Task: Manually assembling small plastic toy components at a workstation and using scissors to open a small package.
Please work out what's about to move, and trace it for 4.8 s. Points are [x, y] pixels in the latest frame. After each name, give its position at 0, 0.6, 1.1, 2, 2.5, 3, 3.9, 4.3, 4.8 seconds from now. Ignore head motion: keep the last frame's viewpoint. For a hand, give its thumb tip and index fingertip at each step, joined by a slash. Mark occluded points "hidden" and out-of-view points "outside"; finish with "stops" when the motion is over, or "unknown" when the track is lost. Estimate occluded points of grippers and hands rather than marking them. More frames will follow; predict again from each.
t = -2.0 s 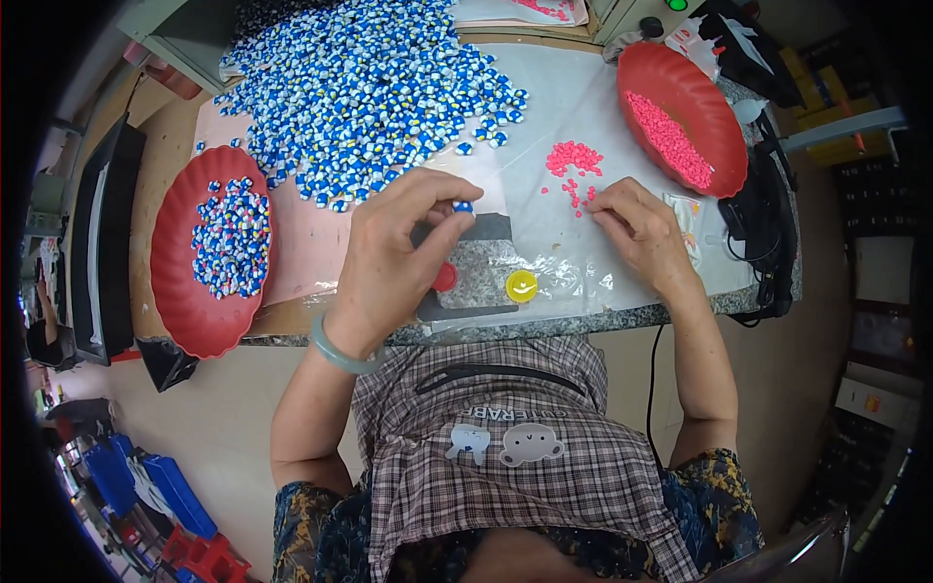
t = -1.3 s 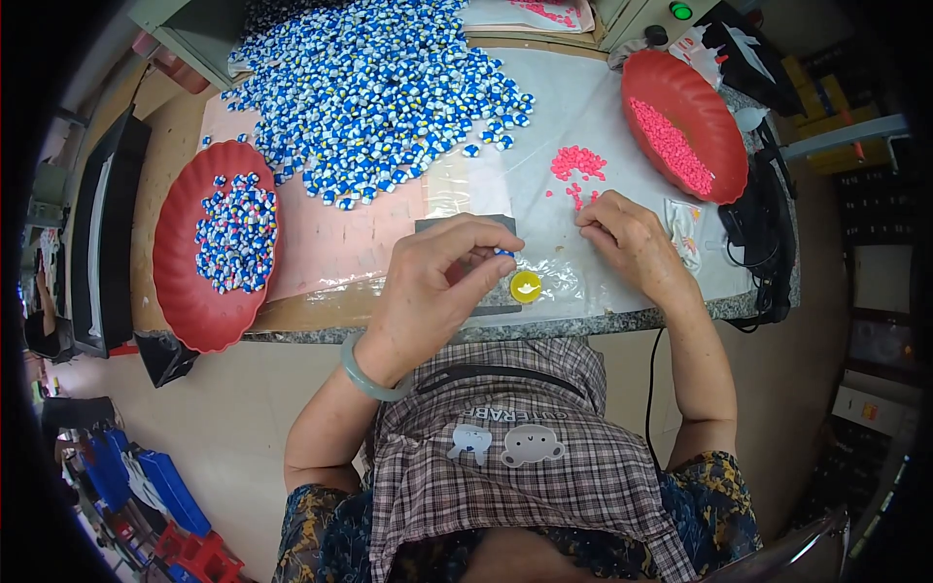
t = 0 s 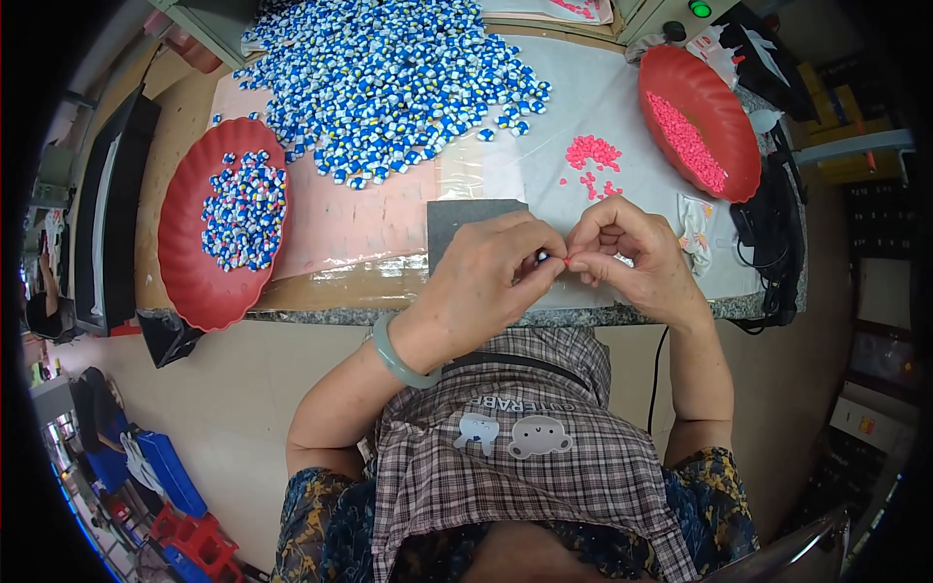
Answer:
blue and white toy body: [541, 255] [548, 277] [533, 265] [514, 261] [533, 262] [525, 259] [534, 255] [537, 262] [534, 280]
tiny pink plastic piece: [567, 259] [561, 257] [571, 256] [559, 259] [552, 261] [569, 255] [553, 256] [546, 260] hidden
left hand: [556, 264]/[557, 252] [556, 264]/[554, 258] [532, 257]/[540, 246] [505, 268]/[514, 243] [519, 274]/[528, 250] [520, 267]/[531, 245] [526, 271]/[535, 241] [527, 273]/[534, 247] [518, 283]/[532, 266]
right hand: [573, 263]/[582, 246] [574, 259]/[574, 249] [578, 259]/[579, 251] [568, 276]/[562, 263] [559, 264]/[561, 254] [574, 256]/[575, 245] [562, 259]/[565, 250] [554, 261]/[556, 253] [549, 277]/[562, 262]

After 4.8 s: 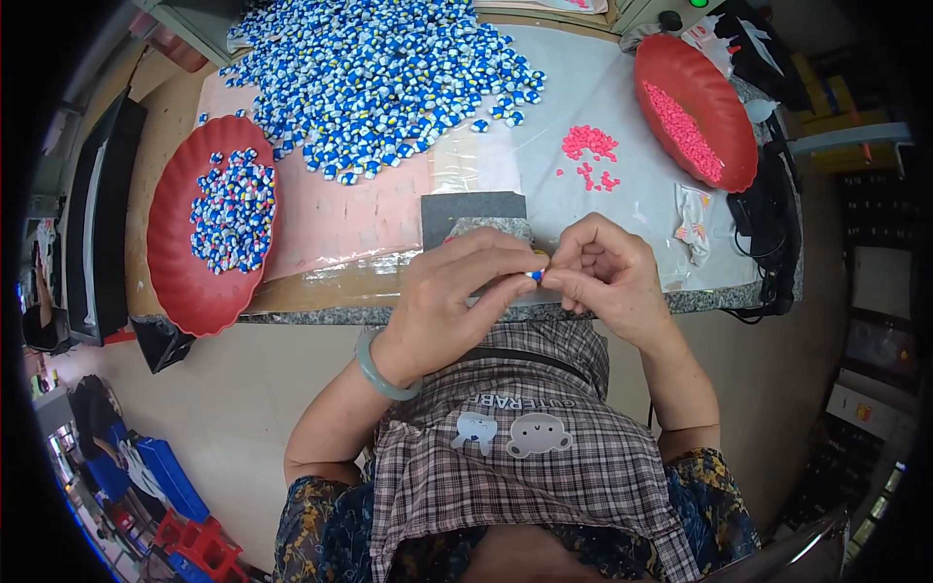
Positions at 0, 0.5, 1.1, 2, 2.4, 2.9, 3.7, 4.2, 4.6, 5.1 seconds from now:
blue and white toy body: [535, 274] [268, 171] hidden hidden hidden hidden hidden hidden hidden hidden
blue and white toy body: [478, 125] [478, 125] [497, 156] [530, 216] [527, 217] [538, 220] [515, 242] [530, 249] [531, 246] [532, 262]
tiny pink plastic piece: hidden hidden hidden [562, 215] [562, 220] [576, 231] [568, 249] [563, 261] [566, 249] [589, 242]
left hand: [519, 278]/[533, 260] [270, 180]/[267, 155] [485, 133]/[496, 123] [552, 220]/[548, 211] [550, 225]/[549, 218] [539, 228]/[549, 219] [507, 249]/[517, 222] [521, 257]/[524, 230] [521, 254]/[535, 230] [525, 251]/[535, 232]
right hand: [550, 271]/[563, 256] [575, 174]/[573, 163] [584, 180]/[586, 175] [564, 223]/[572, 210] [567, 228]/[572, 212] [580, 236]/[590, 221] [567, 274]/[564, 262] [571, 268]/[571, 256] [570, 251]/[572, 241] [593, 236]/[589, 238]

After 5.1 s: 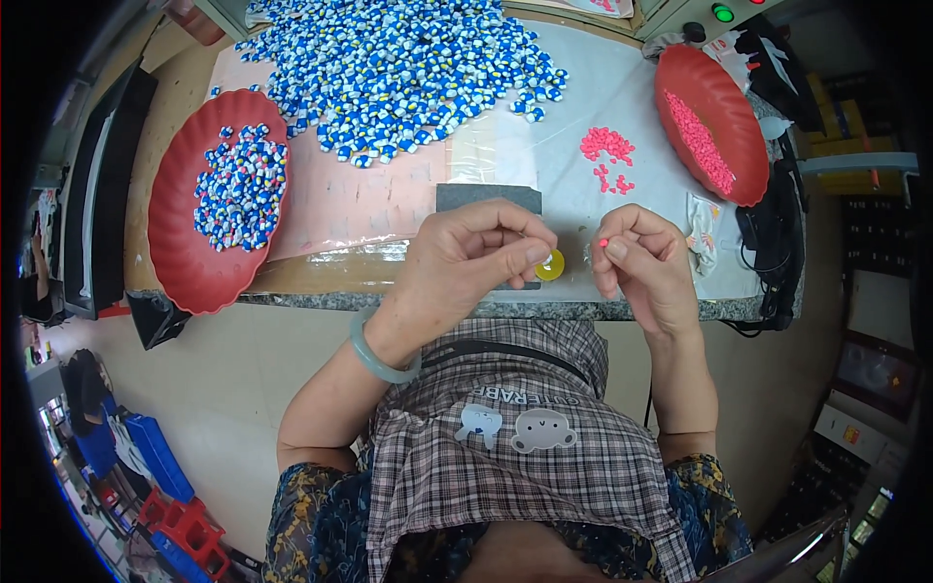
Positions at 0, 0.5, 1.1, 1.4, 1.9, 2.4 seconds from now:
blue and white toy body: [547, 259] [559, 251] [556, 247] [561, 260] [393, 188] hidden
tiny pink plastic piece: [602, 243] [587, 249] [565, 247] hidden hidden hidden
left hand: [539, 248]/[550, 230] [545, 254]/[556, 231] [545, 254]/[550, 235] [548, 266]/[555, 250] [384, 202]/[382, 181] [388, 145]/[396, 120]
right hand: [607, 238]/[602, 240] [589, 252]/[592, 241] [573, 254]/[578, 244] [567, 264]/[577, 251] [624, 209]/[628, 200] [624, 196]/[625, 190]

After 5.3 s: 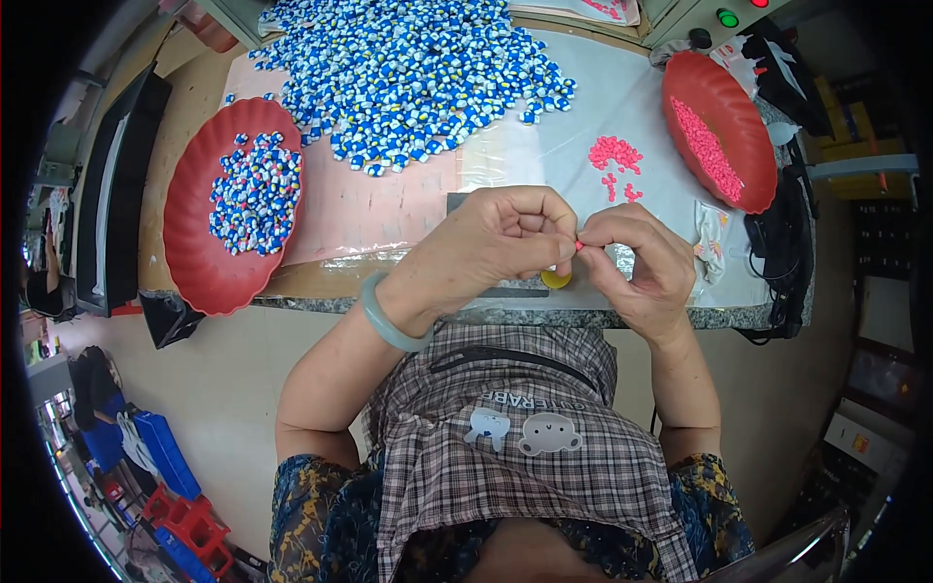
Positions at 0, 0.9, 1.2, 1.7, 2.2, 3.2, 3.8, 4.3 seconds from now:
blue and white toy body: hidden [539, 242] [534, 245] [546, 254] [556, 255] [276, 171] hidden hidden
tiny pink plastic piece: [579, 245] [576, 270] [574, 271] [584, 266] [571, 255] hidden hidden hidden
left hand: [574, 248]/[571, 244] [534, 238]/[549, 230] [521, 245]/[544, 229] [535, 264]/[551, 240] [547, 267]/[557, 242] [273, 189]/[275, 168] [522, 123]/[531, 110] [571, 179]/[581, 168]
right hand: [584, 248]/[592, 233] [593, 272]/[593, 263] [591, 274]/[588, 267] [595, 272]/[596, 264] [580, 260]/[585, 252] [635, 209]/[636, 198] [621, 200]/[625, 195] [613, 223]/[614, 220]

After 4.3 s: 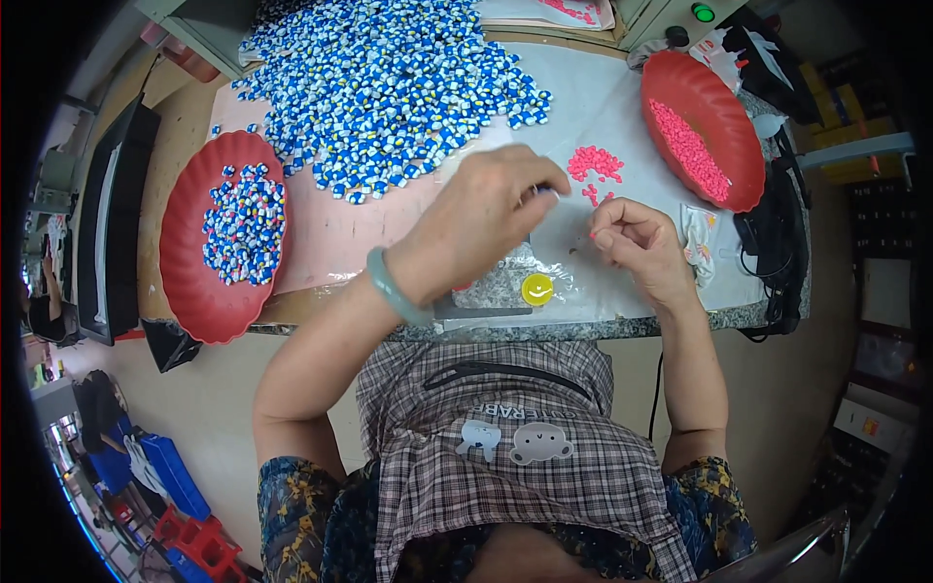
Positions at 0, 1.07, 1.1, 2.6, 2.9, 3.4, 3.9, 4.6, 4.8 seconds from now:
blue and white toy body: [544, 191] [530, 268] [531, 268] [500, 268] [514, 270] [532, 274] [541, 288] hidden hidden
tiny pink plastic piece: [592, 236] [558, 248] [559, 249] [555, 289] [560, 286] [548, 275] hidden hidden hidden
left hand: [548, 196]/[559, 183] [546, 245]/[552, 250] [546, 246]/[551, 251] [485, 271]/[503, 250] [504, 282]/[515, 255] [524, 285]/[529, 259] [525, 287]/[536, 274] [233, 224]/[231, 203] [330, 198]/[337, 173]
right hand: [594, 237]/[596, 233] [563, 249]/[568, 237] [564, 248]/[568, 237] [575, 292]/[567, 281] [577, 292]/[571, 283] [560, 279]/[564, 272] [552, 281]/[560, 272] [611, 207]/[611, 198] [608, 206]/[609, 199]

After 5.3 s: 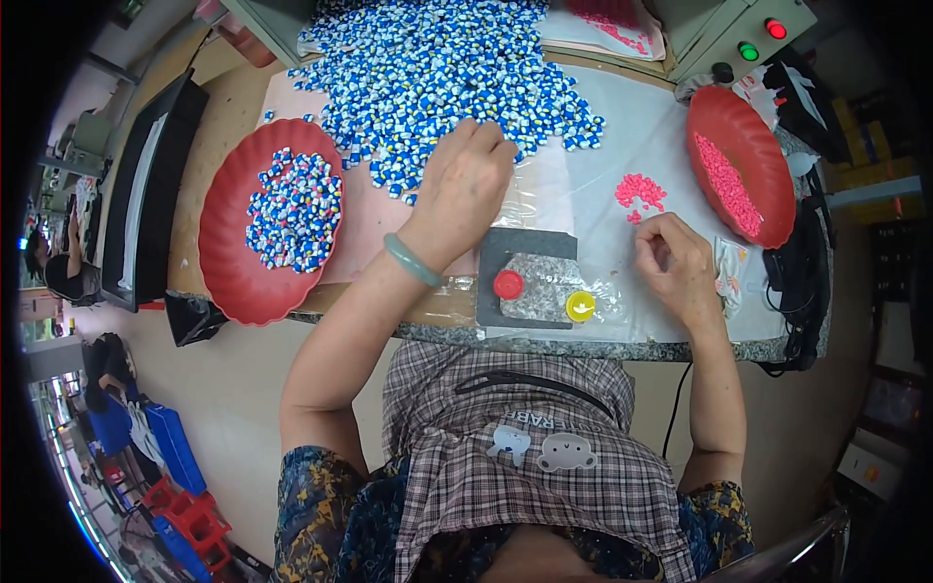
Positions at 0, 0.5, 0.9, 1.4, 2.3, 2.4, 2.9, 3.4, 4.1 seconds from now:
blue and white toy body: hidden hidden [569, 256] [575, 287] hidden hidden hidden hidden hidden
tiny pink plastic piece: hidden hidden [605, 266] [602, 290] [593, 290] [595, 289] hidden hidden [621, 291]
left hand: [500, 166]/[503, 162] [524, 173]/[525, 171] [575, 268]/[583, 254] [589, 296]/[592, 288] [580, 293]/[579, 291] [586, 289]/[588, 288] [620, 298]/[614, 290] [609, 304]/[604, 293] [567, 310]/[577, 299]
right hand: [646, 244]/[649, 239] [643, 250]/[646, 245] [609, 268]/[623, 250] [605, 293]/[613, 277] [600, 293]/[603, 284] [602, 290]/[606, 280] [641, 278]/[639, 271] [629, 275]/[627, 262] [627, 286]/[633, 277]

